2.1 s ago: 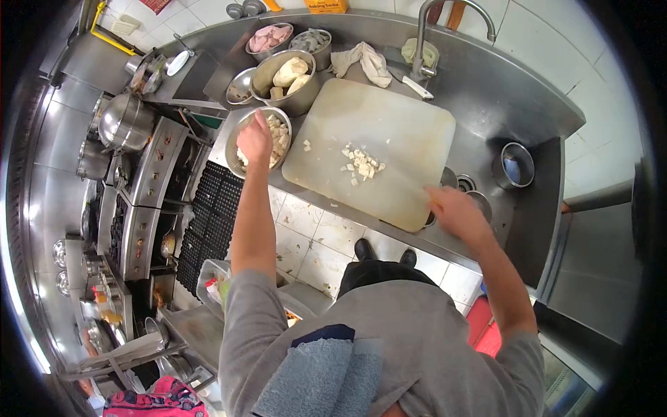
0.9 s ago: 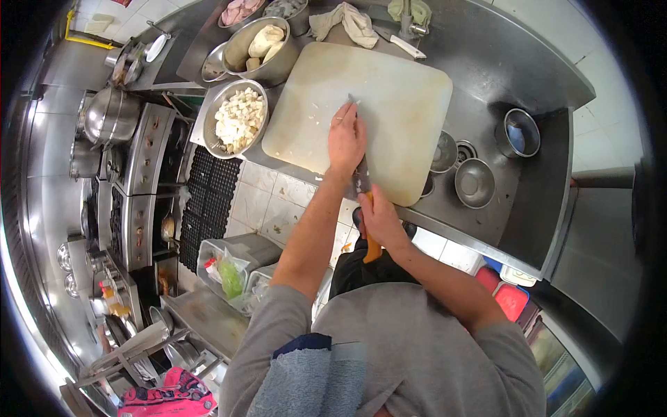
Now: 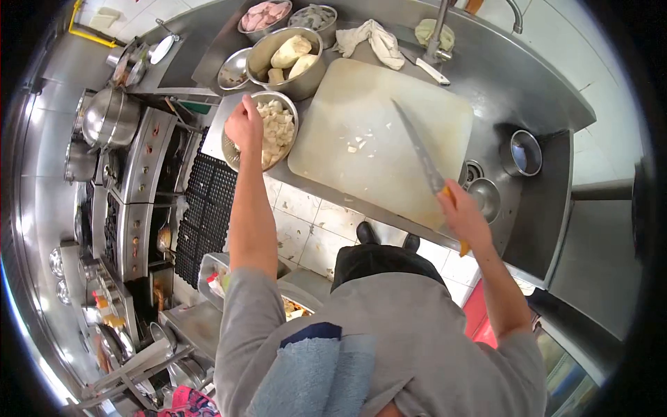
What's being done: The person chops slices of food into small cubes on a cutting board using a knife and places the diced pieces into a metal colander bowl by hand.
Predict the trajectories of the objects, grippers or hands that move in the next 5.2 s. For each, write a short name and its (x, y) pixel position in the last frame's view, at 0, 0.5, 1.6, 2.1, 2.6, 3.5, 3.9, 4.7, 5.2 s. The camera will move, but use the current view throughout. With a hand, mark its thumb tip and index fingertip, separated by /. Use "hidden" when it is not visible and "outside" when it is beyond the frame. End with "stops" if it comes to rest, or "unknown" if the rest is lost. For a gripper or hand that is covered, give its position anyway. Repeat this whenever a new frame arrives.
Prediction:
long knife with orange handle: (434, 177) (431, 200) (415, 216) (360, 172) (429, 178) (425, 176) (421, 162) (409, 161) (410, 154)
peeled pale root vegetable piece: (275, 76) (275, 76) (275, 76) (275, 76) (312, 100) (393, 162) stops
handful of diced pale vegetable: (356, 144) (356, 144) (370, 151) hidden hidden hidden hidden hidden hidden
left hand: (249, 99)/(253, 111) (325, 132)/(325, 124) (373, 159)/(370, 151) (255, 136)/(255, 127) (285, 80)/(284, 74) (382, 146)/(374, 134) (392, 179)/(398, 161) (390, 175)/(396, 155) (388, 169)/(392, 152)
right hand: (441, 197)/(442, 187) (441, 222)/(441, 204) (425, 232)/(421, 232) (371, 189)/(368, 170) (440, 200)/(443, 189) (434, 195)/(436, 185) (432, 183)/(436, 177) (420, 189)/(430, 189) (419, 173)/(426, 174)

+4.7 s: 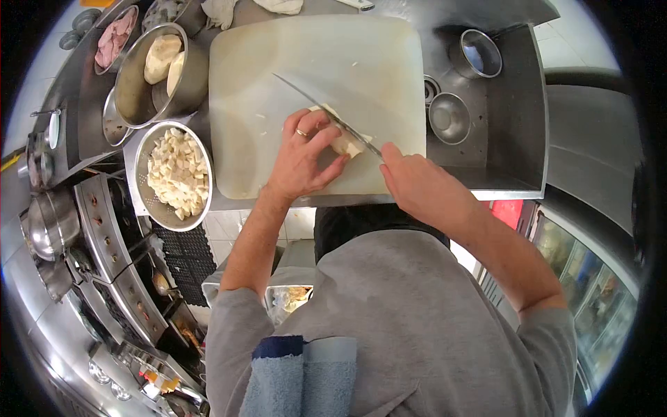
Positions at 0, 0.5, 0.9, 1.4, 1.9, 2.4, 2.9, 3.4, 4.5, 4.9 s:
long knife with orange handle: (360, 139) (358, 125) (376, 160) (357, 144) (353, 139) (367, 155) (344, 140) (353, 140) (409, 143) (390, 157)
peeled pale root vegetable piece: (343, 136) (340, 136) (343, 141) (342, 141) (339, 139) (341, 140) (339, 136) (333, 137) (319, 172) (328, 144)
left hand: (342, 158)/(339, 132) (335, 151)/(332, 132) (335, 147)/(333, 130) (334, 148)/(335, 130) (332, 146)/(330, 134) (329, 149)/(330, 133) (332, 150)/(331, 134) (328, 172)/(334, 158) (310, 178)/(328, 164) (305, 154)/(318, 135)
right hand: (388, 172)/(400, 167) (379, 148)/(387, 144) (407, 194)/(413, 187) (385, 174)/(394, 167) (383, 171)/(394, 163) (399, 192)/(405, 185) (370, 168)/(377, 162) (371, 161)/(378, 156) (427, 166)/(433, 163) (412, 178)/(421, 177)

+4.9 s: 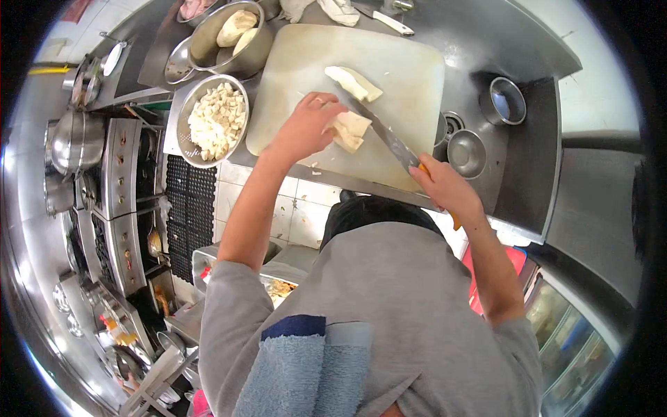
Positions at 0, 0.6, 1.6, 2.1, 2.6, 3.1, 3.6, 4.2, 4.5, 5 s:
long knife with orange handle: (398, 149) (387, 140) (353, 121) (362, 136) (363, 120) (364, 125) (360, 131) (366, 129) (361, 136) (356, 144)
peeled pale root vegetable piece: (349, 129) (343, 124) (351, 131) (350, 128) (350, 127) (355, 125) (352, 119) (343, 120) (342, 150) (351, 136)
left hand: (328, 129)/(343, 116) (290, 136)/(300, 121) (331, 127)/(337, 119) (331, 126)/(334, 121) (335, 125)/(336, 120) (344, 129)/(346, 124) (342, 134)/(347, 127) (301, 144)/(307, 130) (321, 160)/(329, 150) (341, 154)/(342, 150)
right hand: (413, 170)/(423, 175) (400, 163)/(407, 155) (371, 136)/(376, 130) (382, 160)/(387, 154) (380, 137)/(386, 133) (382, 146)/(389, 140) (379, 151)/(384, 146) (380, 145)/(387, 141) (379, 156)/(385, 150) (376, 166)/(381, 157)

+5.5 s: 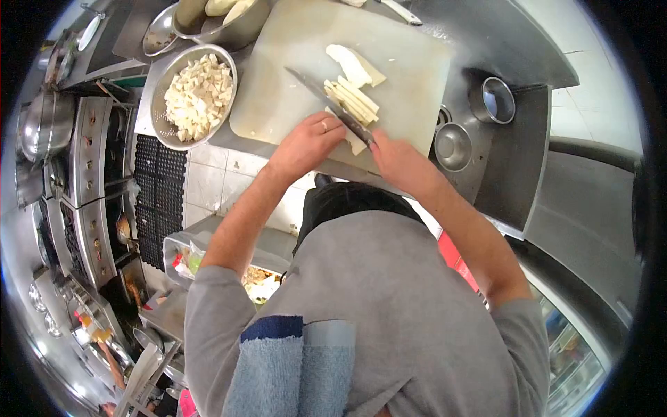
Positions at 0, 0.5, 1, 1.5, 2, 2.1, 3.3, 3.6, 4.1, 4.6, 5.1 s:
long knife with orange handle: (354, 126) (370, 144) (370, 143) (374, 117) (372, 140) (373, 137) (345, 121) (349, 117) (345, 122) (362, 147) (369, 144)
peeled pale root vegetable piece: (352, 115) (356, 121) (354, 119) (351, 113) (355, 96) (358, 91) (350, 116) (349, 117) (352, 114) (357, 101) (358, 95)
left hand: (334, 145)/(341, 136) (334, 142)/(342, 136) (329, 141)/(340, 133) (319, 123)/(328, 114) (343, 69)/(357, 70) (335, 67)/(350, 63) (330, 132)/(335, 122) (329, 132)/(332, 125) (326, 129)/(330, 123) (360, 73)/(374, 69) (362, 64)/(360, 57)
right hand: (371, 146)/(377, 141) (392, 171)/(399, 165) (399, 168)/(401, 165) (396, 137)/(399, 134) (388, 157)/(392, 152) (390, 155)/(393, 150) (365, 145)/(372, 140) (369, 138)/(376, 135) (364, 137)/(369, 134) (377, 162)/(381, 157) (385, 159)/(389, 154)

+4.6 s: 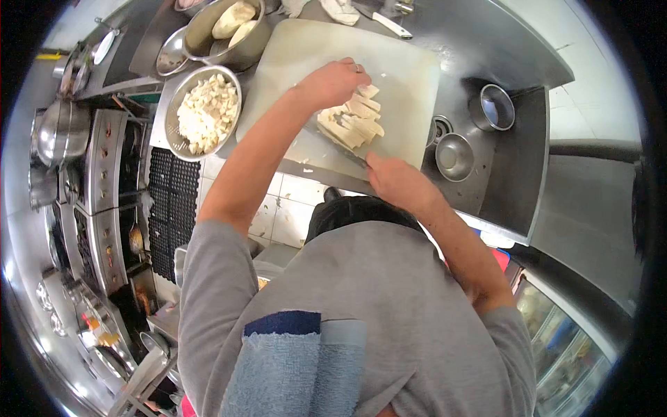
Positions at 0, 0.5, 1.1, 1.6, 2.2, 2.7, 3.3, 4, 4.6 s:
long knife with orange handle: (356, 157) (362, 154) (370, 140) (355, 134) (358, 146) (351, 139) (346, 132) (408, 123) (416, 126)
peeled pale root vegetable piece: (351, 115) (353, 109) (346, 118) (348, 121) (348, 120) (349, 119) (352, 113) (362, 106) (358, 109)
left hand: (353, 88)/(366, 84) (355, 80)/(353, 73) (332, 143)/(326, 147) (321, 130)/(322, 124) (321, 129)/(323, 124) (318, 132)/(318, 128) (317, 137)/(316, 128) (361, 134)/(338, 107) (356, 162)/(358, 153)
right hand: (371, 171)/(375, 166) (378, 167)/(383, 163) (383, 150)/(389, 148) (370, 153)/(378, 145) (376, 165)/(382, 160) (369, 155)/(375, 149) (361, 142)/(367, 140) (420, 142)/(425, 138) (423, 142)/(428, 139)

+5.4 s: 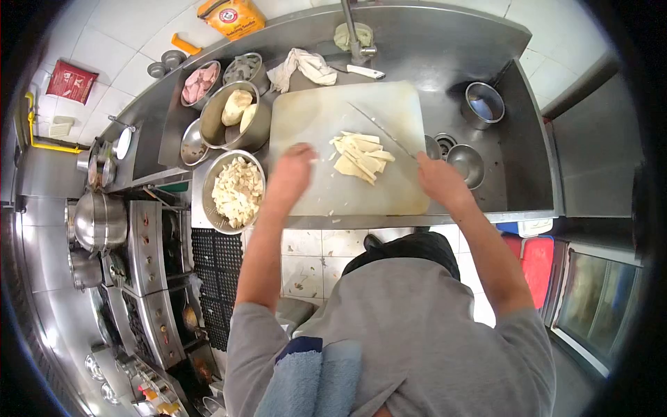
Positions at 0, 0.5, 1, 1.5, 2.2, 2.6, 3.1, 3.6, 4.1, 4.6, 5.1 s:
long knife with orange handle: (405, 150) (409, 148) (411, 150) (405, 148) (398, 149) (394, 153) (395, 153) (392, 153) (392, 142) (388, 140) (391, 148)
peeled pale root vegetable piece: (361, 156) (360, 162) (361, 158) (368, 159) (360, 166) (360, 166) (360, 166) (360, 166) (376, 155) (375, 144) (371, 159)
left hand: (307, 163)/(315, 155) (375, 156)/(375, 150) (364, 181)/(369, 133) (386, 173)/(354, 146) (341, 164)/(323, 152) (305, 173)/(301, 160) (309, 154)/(311, 147) (265, 159)/(263, 159) (389, 178)/(351, 145) (387, 167)/(353, 142) (378, 174)/(359, 156)
right hand: (422, 169)/(424, 163) (425, 168)/(427, 164) (423, 167)/(426, 162) (418, 168)/(419, 158) (403, 167)/(406, 156) (403, 169)/(407, 161) (403, 171)/(407, 165) (405, 170)/(406, 162) (405, 157)/(403, 141) (402, 152)/(400, 136) (409, 168)/(408, 152)

